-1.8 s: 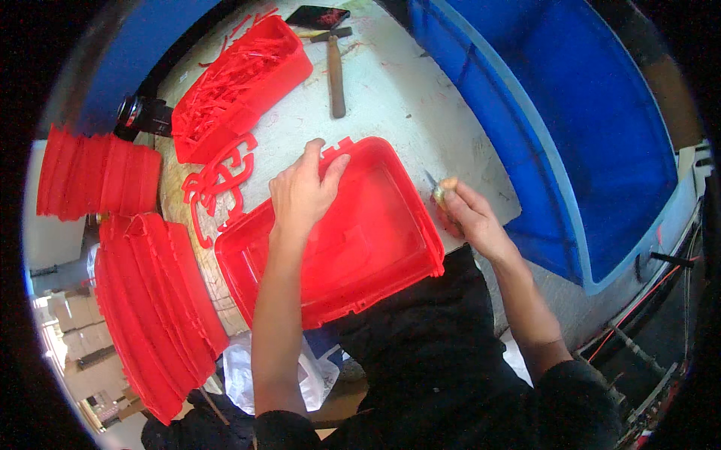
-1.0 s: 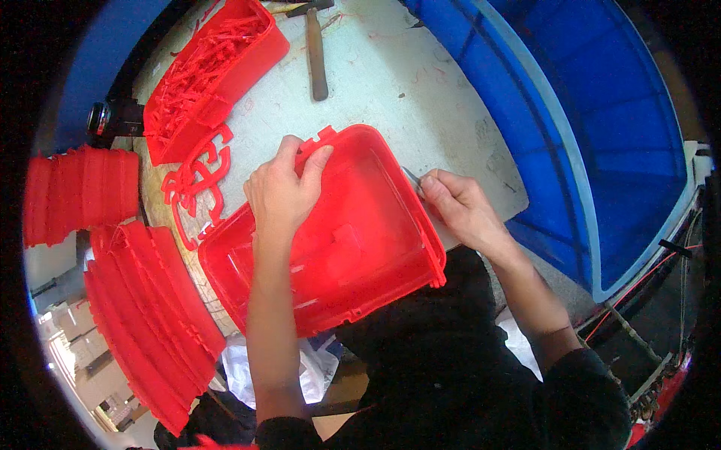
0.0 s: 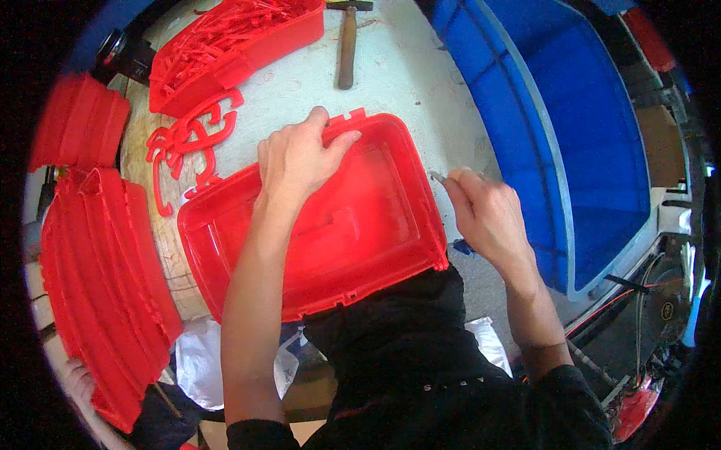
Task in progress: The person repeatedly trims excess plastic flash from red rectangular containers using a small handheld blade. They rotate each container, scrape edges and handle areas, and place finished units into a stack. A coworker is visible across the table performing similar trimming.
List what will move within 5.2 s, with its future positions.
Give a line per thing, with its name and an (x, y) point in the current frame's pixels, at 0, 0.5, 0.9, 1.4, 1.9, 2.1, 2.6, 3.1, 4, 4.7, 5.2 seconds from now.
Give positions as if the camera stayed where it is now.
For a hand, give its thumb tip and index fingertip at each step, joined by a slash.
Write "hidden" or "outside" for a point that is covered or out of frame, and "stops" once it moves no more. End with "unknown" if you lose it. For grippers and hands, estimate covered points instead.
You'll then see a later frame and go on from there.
red plastic toolbox lid: (319, 216) (312, 224) (317, 223) (319, 222) (249, 230) (263, 249) (316, 239) (314, 230) (314, 232) (310, 237) (317, 230)
small trimming knife: (444, 182) (447, 157) (458, 189) (468, 256) (485, 204) (470, 221) (415, 189) (416, 182) (437, 186) (454, 197) (462, 258)
left hand: (355, 135)/(320, 129) (358, 128)/(331, 126) (354, 127)/(330, 121) (354, 130)/(326, 124) (195, 162)/(184, 145) (189, 283)/(186, 264) (287, 179)/(271, 156) (295, 164)/(279, 154) (300, 168)/(282, 157) (300, 161)/(286, 150) (296, 163)/(281, 150)
right hand: (455, 185)/(453, 186) (450, 160)/(458, 165) (461, 192)/(467, 196) (478, 257)/(480, 257) (471, 210)/(469, 212) (467, 225)/(461, 225) (424, 184)/(417, 207) (418, 177)/(414, 202) (448, 193)/(452, 193) (459, 200)/(464, 202) (476, 259)/(481, 260)

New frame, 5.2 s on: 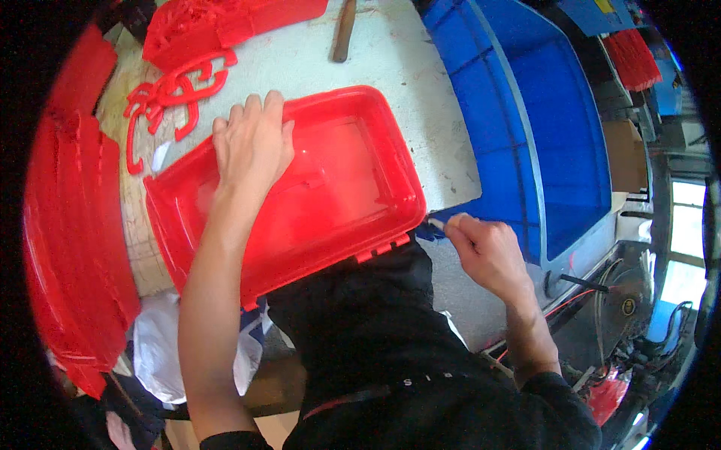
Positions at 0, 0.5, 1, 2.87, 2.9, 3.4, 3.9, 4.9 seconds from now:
red plastic toolbox lid: (295, 193) (271, 194) (252, 160) (305, 202) (304, 202) (309, 210) (308, 211) (280, 217)
small trimming knife: (440, 226) (425, 192) hidden (455, 139) stops
red plastic carry handle: hidden hidden hidden (381, 104) (366, 124) (305, 207) (319, 192) (331, 201)
left hand: (282, 124)/(270, 109) (236, 146)/(226, 132) (287, 216)/(309, 152) (216, 178)/(195, 172) (216, 152)/(195, 149) (257, 90)/(249, 112) (255, 87)/(245, 112) (258, 127)/(246, 135)
right hand: (455, 225)/(459, 228) (422, 201)/(429, 194) (440, 151)/(426, 137) (353, 78)/(343, 102) (341, 92)/(333, 119) (276, 194)/(299, 213) (301, 152)/(306, 178) (320, 168)/(320, 153)

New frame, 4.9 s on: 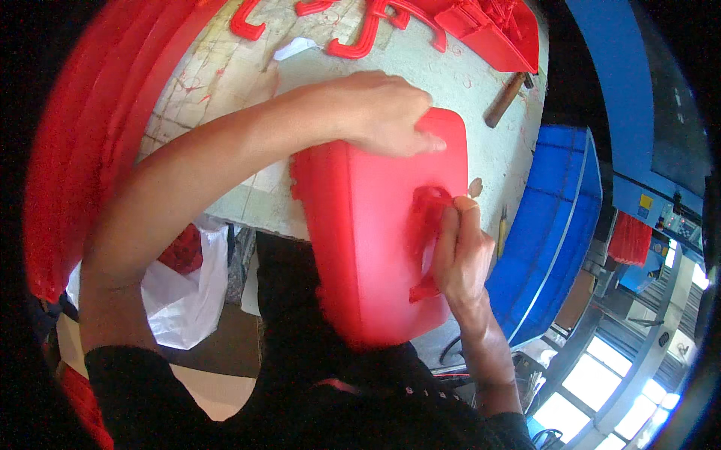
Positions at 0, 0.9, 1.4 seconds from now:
red plastic toolbox lid: (385, 225) (390, 220) (372, 218)
small trimming knife: (502, 233) (502, 233) (476, 222)
red plastic carry handle: (435, 242) (419, 226) (389, 225)
left hand: (436, 139)/(401, 121) (412, 109)/(395, 81) (434, 181)/(431, 163)
right hand: (446, 212)/(453, 199) (441, 182)/(456, 153) (468, 237)/(478, 229)

